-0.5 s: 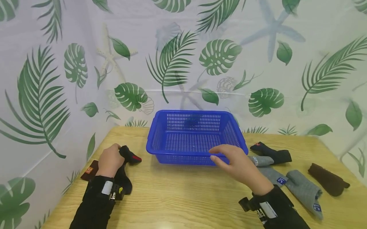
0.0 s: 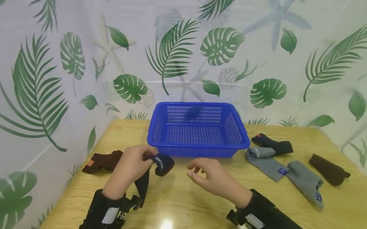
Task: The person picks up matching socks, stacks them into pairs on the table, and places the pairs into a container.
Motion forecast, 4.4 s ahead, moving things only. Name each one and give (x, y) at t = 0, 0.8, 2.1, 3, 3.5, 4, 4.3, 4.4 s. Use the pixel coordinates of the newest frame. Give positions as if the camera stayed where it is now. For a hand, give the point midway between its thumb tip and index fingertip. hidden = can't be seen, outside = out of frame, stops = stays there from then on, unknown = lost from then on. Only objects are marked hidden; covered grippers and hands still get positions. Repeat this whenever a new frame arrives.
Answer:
black sock with red logo: (149, 169) (207, 194) (187, 191) (201, 191) (211, 191) (209, 195) (206, 194) (206, 193)
left hand: (161, 154) (196, 188) (187, 196) unknown
right hand: (193, 165) (222, 167) (214, 185) unknown

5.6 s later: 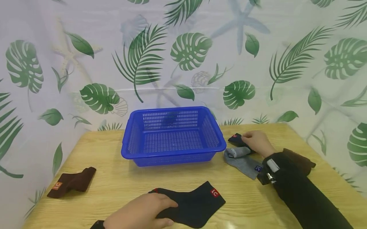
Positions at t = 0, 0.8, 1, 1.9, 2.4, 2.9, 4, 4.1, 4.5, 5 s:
black sock with red logo: (240, 141) (253, 123) (239, 119) (190, 194) (187, 199) (191, 179) (184, 202) stops
left hand: (183, 208) (198, 186) (204, 174) (171, 183) (164, 213) (163, 183) (162, 187) (168, 191) (186, 217) (179, 201)
right hand: (241, 136) (257, 115) (247, 115) (220, 178) (222, 203) (222, 166) (211, 172) (206, 180) (196, 220) (199, 208)

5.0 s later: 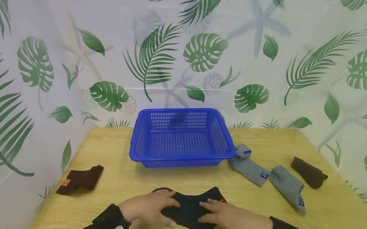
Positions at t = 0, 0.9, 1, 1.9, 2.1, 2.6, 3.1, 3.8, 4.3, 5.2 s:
black sock with red logo: (189, 207) (191, 204) (192, 202) (182, 141) (180, 145) stops
brown sock with orange logo: (81, 180) (81, 180) (81, 180) (81, 180) (81, 180) (81, 180) (81, 180) (166, 190) (204, 213) (193, 191)
left hand: (186, 206) (169, 188) (171, 183) (164, 132) (166, 135) (168, 130) (115, 154) (174, 192) (204, 201) (170, 177)
right hand: (206, 215) (222, 188) (221, 183) (208, 132) (204, 135) (201, 137) (212, 166) (204, 192) (208, 187) (224, 177)

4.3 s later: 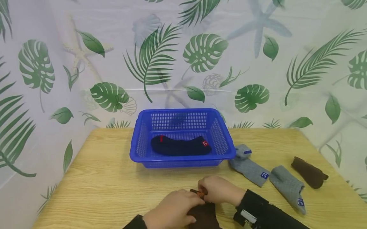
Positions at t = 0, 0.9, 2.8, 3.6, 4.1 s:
brown sock with orange logo: (204, 213) (192, 192) (185, 191) stops
brown sock with orange logo: (310, 172) (310, 172) hidden (284, 146) (221, 185)
left hand: (204, 201) (170, 178) (178, 188) (181, 188) (191, 190)
right hand: (208, 188) (224, 177) unknown

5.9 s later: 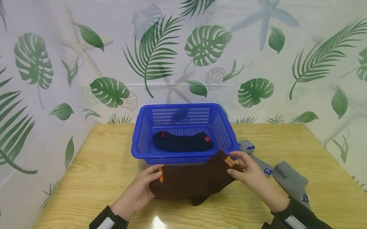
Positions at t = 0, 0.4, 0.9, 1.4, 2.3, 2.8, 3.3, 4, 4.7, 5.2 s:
brown sock with orange logo: (194, 180) (184, 185) (183, 185) (185, 185) (184, 186) (181, 187) (183, 190) (186, 135) (184, 141) (183, 142)
left hand: (172, 166) (165, 166) (163, 168) (163, 170) (177, 183) (164, 175) (160, 175) (164, 122) (172, 135) (181, 146)
right hand: (230, 157) (217, 170) (217, 175) (219, 177) (216, 173) (214, 174) (213, 171) (212, 124) (211, 133) (198, 148)

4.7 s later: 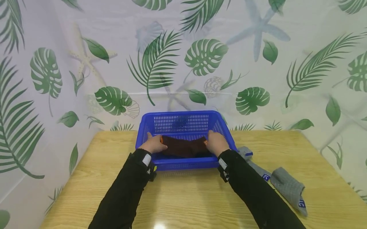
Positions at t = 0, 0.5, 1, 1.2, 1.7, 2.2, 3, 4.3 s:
gray sock with blue logo: (250, 162) (250, 162) (250, 162) (250, 162) (250, 162) (250, 162) (211, 204) (192, 203)
left hand: (173, 141) (181, 152) (181, 152) (180, 152) (179, 152) (191, 140) (200, 215) unknown
right hand: (210, 138) (198, 153) (198, 150) stops

